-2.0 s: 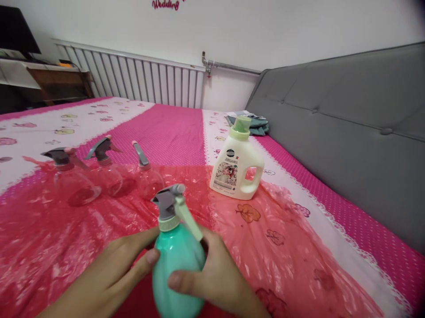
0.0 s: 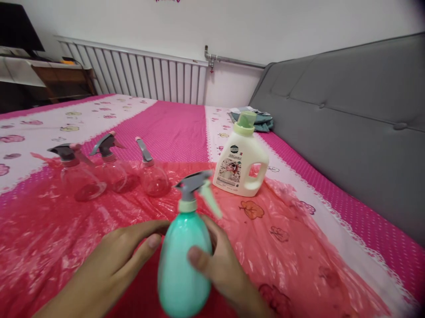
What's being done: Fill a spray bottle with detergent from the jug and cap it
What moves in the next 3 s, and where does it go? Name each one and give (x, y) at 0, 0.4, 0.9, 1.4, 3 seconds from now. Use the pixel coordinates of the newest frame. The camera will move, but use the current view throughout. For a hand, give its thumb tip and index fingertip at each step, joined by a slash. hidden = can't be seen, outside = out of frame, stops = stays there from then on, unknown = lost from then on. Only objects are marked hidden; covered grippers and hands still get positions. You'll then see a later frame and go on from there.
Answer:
teal spray bottle: (185, 254) (195, 240) (187, 247) (189, 256) (197, 243)
left hand: (160, 231)/(173, 228) (153, 234)/(166, 225) (157, 238)/(172, 230) (160, 242)/(170, 231) (163, 241)/(173, 230)
right hand: (188, 253)/(182, 227) (197, 241)/(195, 218) (176, 261)/(192, 212) (182, 276)/(191, 211) (212, 219)/(193, 221)

